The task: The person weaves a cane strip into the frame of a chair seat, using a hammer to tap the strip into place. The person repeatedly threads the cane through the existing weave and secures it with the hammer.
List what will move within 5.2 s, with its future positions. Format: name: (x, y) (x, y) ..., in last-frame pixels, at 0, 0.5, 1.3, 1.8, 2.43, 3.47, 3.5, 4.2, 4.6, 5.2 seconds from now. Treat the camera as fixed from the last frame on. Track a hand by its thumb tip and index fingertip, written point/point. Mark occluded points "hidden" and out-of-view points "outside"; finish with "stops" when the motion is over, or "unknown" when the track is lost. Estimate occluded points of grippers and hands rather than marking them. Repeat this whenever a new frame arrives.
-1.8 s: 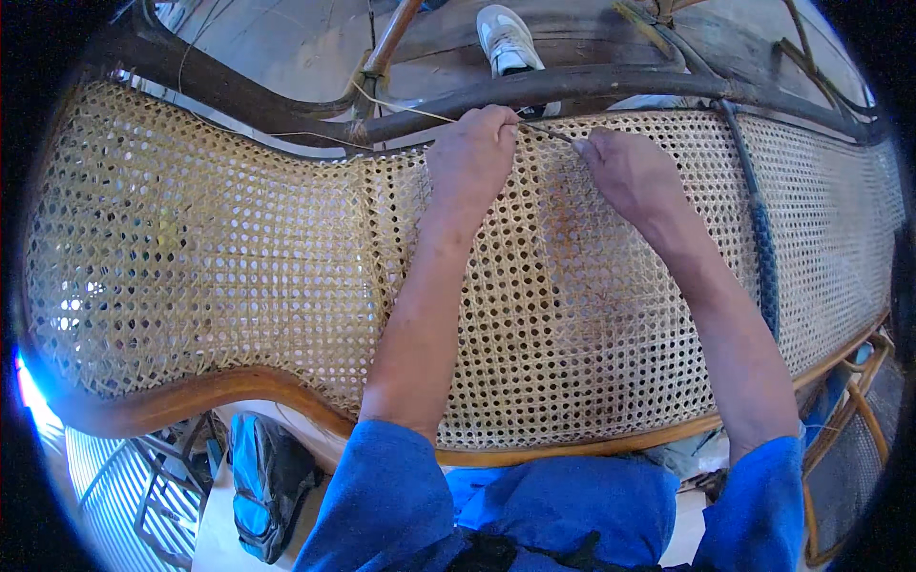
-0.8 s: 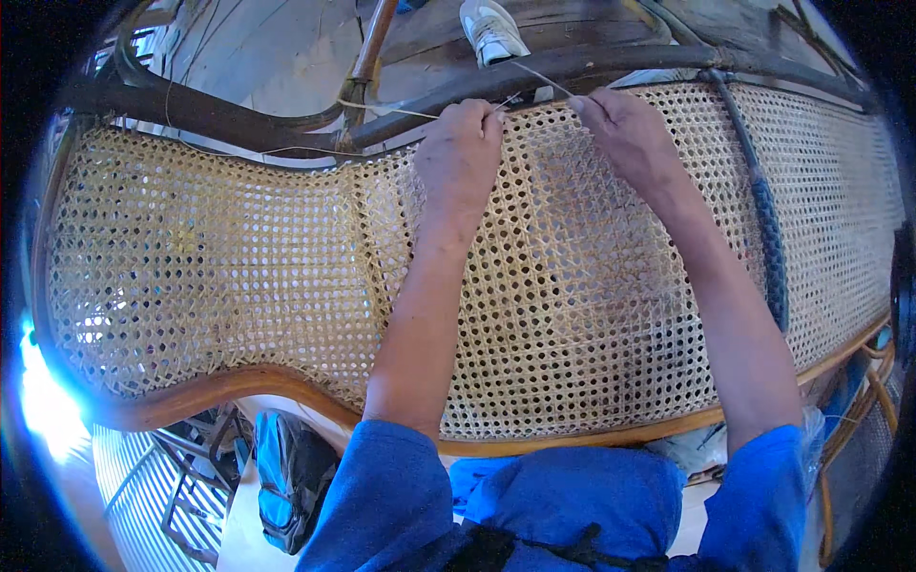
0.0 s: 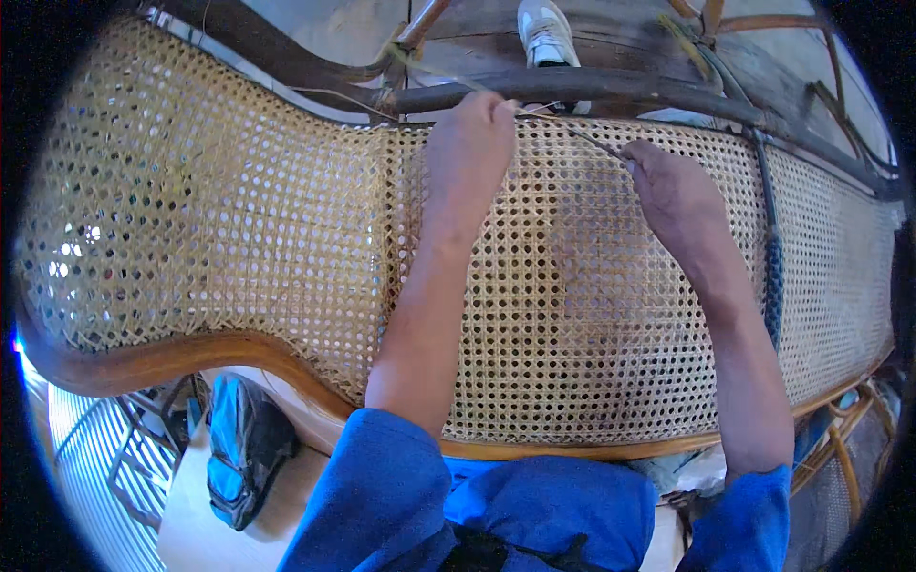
thin cane strip: (451, 77) (497, 29) (563, 98) (566, 104) (566, 110) (496, 38) (490, 37) (477, 74) stops
thin metal awl: (604, 147) (599, 131) (561, 122) (657, 197) hidden (735, 225) (741, 201) (721, 462) hidden hidden
left hand: (506, 107)/(494, 98) (541, 79)/(529, 79) (544, 78)/(532, 77) (546, 78)/(531, 78) (543, 78)/(530, 82) (537, 106)/(528, 103) (528, 101)/(520, 98) (653, 307)/(654, 322) (672, 357)/(724, 405) (666, 399)/(700, 397)
right hand: (638, 161)/(636, 155) (623, 134)/(623, 132) (582, 132)/(589, 131) (596, 147)/(607, 167) (587, 168)/(593, 165) (724, 237)/(725, 231) (739, 228)/(741, 220) (708, 469)/(703, 468) (712, 480)/(720, 471) (670, 427)/(676, 409)

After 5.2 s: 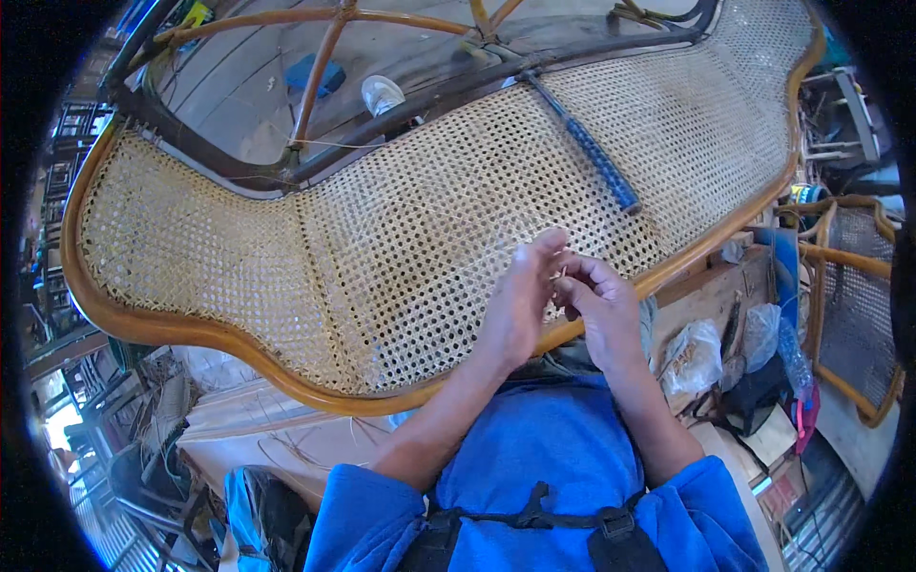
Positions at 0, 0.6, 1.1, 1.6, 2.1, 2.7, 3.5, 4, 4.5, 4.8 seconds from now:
black-handled scissors: hidden (646, 395) (642, 393) (685, 401) (669, 378) (662, 377) hidden hidden hidden hidden
small nail: (555, 280) (596, 320) (608, 320) (637, 330) (672, 353) (663, 349) (657, 351) (609, 311) (604, 266) (618, 265)
left hand: (516, 246)/(565, 243) (593, 321)/(594, 315) (605, 318)/(606, 315) (635, 329)/(635, 323) (674, 347)/(667, 348) (662, 349)/(657, 342) (651, 355)/(647, 341) (230, 344)/(185, 343) (215, 353)/(231, 328) (235, 368)/(247, 344)
right hand: (562, 284)/(559, 269) (674, 382)/(670, 379) (620, 414)/(630, 407) (675, 408)/(668, 412) (653, 386)/(649, 382) (643, 379)/(647, 371) (648, 357)/(645, 344) (614, 297)/(611, 297) (610, 263)/(607, 259) (623, 257)/(621, 254)

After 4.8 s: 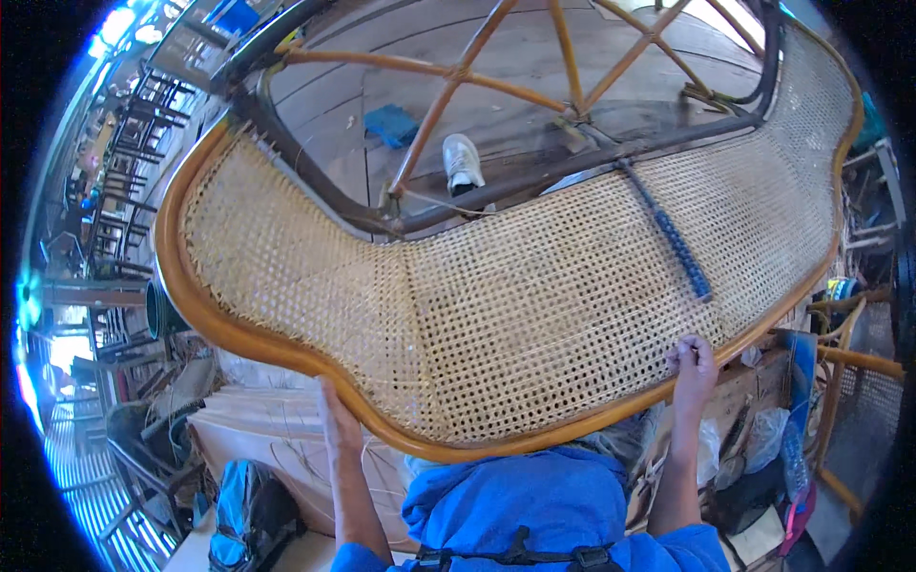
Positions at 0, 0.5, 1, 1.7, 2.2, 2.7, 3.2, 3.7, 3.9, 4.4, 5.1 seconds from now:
thin cane strip: (437, 202) (437, 202) (427, 192) (444, 191) (447, 192) (454, 191) (448, 199) (449, 198) (448, 198) (462, 194) (444, 196)
small nail: (677, 352) (610, 293) (535, 225) (506, 217) (506, 218) (506, 217) (506, 215) (509, 217) (509, 217) hidden hidden
left hand: (309, 384)/(320, 363) (439, 264)/(445, 261) (475, 208)/(471, 204) (478, 208)/(474, 208) (485, 213)/(478, 212) (486, 209)/(480, 209) (489, 213)/(485, 212) (492, 214)/(488, 213) (492, 214)/(488, 213) (491, 212)/(487, 210) (476, 219)/(470, 217)
right hand: (682, 345)/(682, 342) (617, 282)/(614, 275) (540, 223)/(539, 217) (511, 214)/(508, 210) (512, 215)/(509, 209) (513, 212)/(508, 207) (511, 211)/(508, 201) (511, 217)/(505, 208) (512, 217)/(504, 208) (517, 214)/(505, 207) (623, 199)/(629, 177)

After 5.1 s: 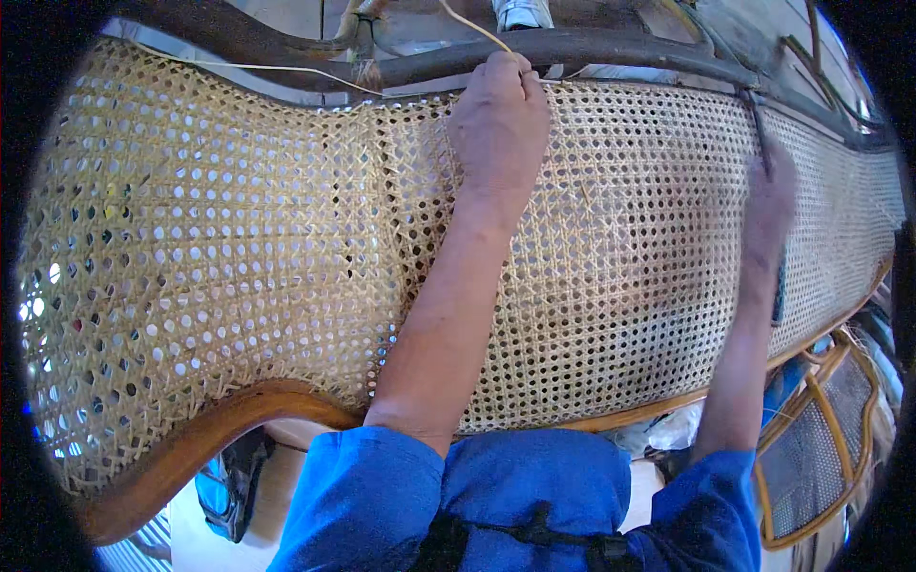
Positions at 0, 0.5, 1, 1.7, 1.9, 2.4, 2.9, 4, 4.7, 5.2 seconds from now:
hammer with blue grip: (777, 222) (774, 221) (676, 188) (714, 195) (723, 209) (671, 187) (681, 171) (657, 181) (647, 173) (672, 170)
thin cane strip: (465, 21) (480, 10) (483, 15) (447, 36) (443, 26) outside stops
left hand: (531, 79)/(520, 72) (550, 69)/(532, 69) (543, 75)/(533, 75) (549, 69)/(525, 91) outside/(576, 8) (643, 41)/(615, 79) (651, 36)/(628, 78) (650, 32)/(629, 71) stops
right hand: (750, 154)/(765, 131) (768, 255)/(754, 250) (671, 234)/(676, 218) (703, 250)/(706, 234) (677, 270)/(688, 239) (667, 234)/(673, 211) (669, 229)/(678, 214) (655, 228)/(662, 217) (647, 224)/(656, 216) (666, 223)/(674, 215)

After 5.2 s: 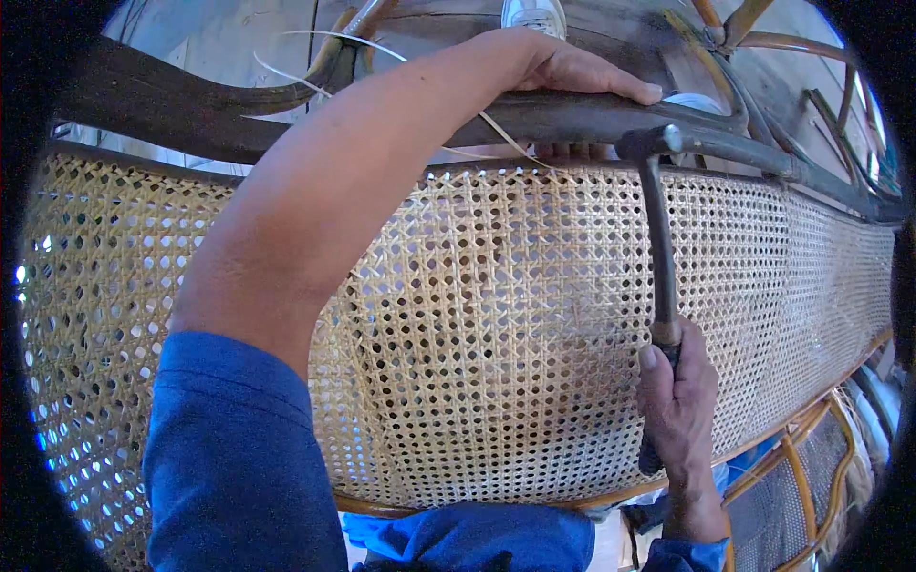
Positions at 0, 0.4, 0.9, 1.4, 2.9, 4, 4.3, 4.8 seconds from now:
hammer with blue grip: (666, 300) (677, 301) (674, 307) (669, 304) (676, 302) (690, 305) stops
left hand: (675, 106)/(637, 144) (673, 97)/(636, 137) (668, 104)/(625, 140) (667, 96)/(627, 138) (658, 80)/(615, 80) (645, 71)/(614, 76) (635, 66)/(604, 72) (634, 65)/(604, 73)
right hand: (646, 347)/(657, 334) (652, 350)/(661, 339) (657, 347)/(661, 337) (660, 346)/(665, 332) (670, 322)/(670, 319) (672, 327)/(672, 327) (677, 328)/(675, 327) (682, 322)/(679, 327)

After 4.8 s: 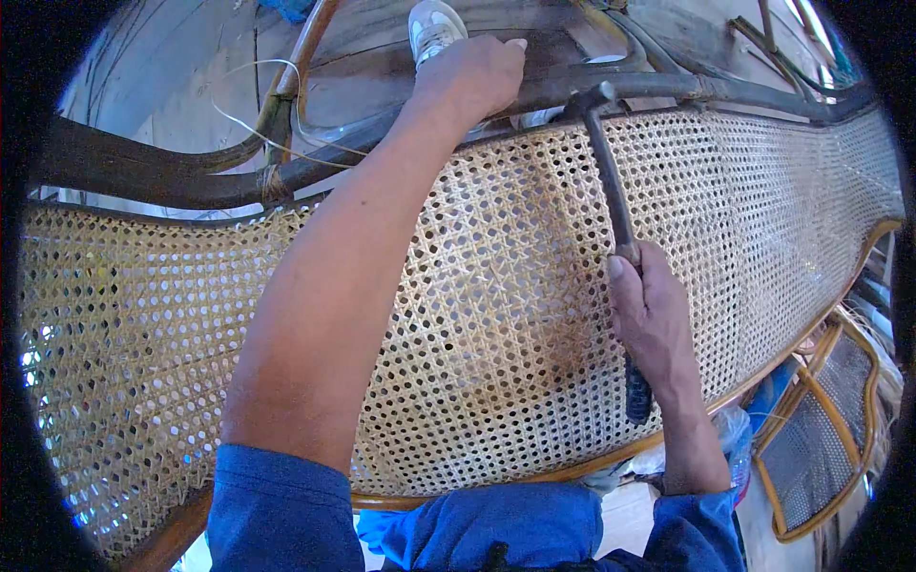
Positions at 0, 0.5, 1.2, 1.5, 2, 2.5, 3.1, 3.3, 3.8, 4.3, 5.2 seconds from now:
rattan chair with woven cane panel: (515, 265) (515, 265) (515, 265) (515, 265) (515, 265) (515, 265) (515, 265) (515, 265) (515, 265) (554, 242) (354, 62)
hammer with blue grip: (625, 243) (623, 244) (619, 250) (620, 251) (642, 241) (635, 240) (663, 251) (725, 340) (718, 402) (723, 410) (624, 376)
left hand: (508, 47)/(492, 62) (514, 49)/(494, 59) (509, 47)/(487, 61) (513, 50)/(491, 62) (512, 45)/(494, 60) (511, 51)/(492, 51) (508, 50)/(482, 51) (517, 100)/(504, 59) (578, 475)/(619, 438) (578, 452)/(616, 437) (552, 531)/(633, 528)
right hand: (613, 262)/(618, 270) (611, 264)/(618, 267) (611, 264)/(621, 267) (610, 266)/(618, 269) (628, 262)/(631, 267) (626, 251)/(631, 256) (655, 263)/(649, 269) (708, 355)/(702, 348) (716, 396)/(716, 388) (719, 409)/(722, 396) (632, 370)/(619, 367)

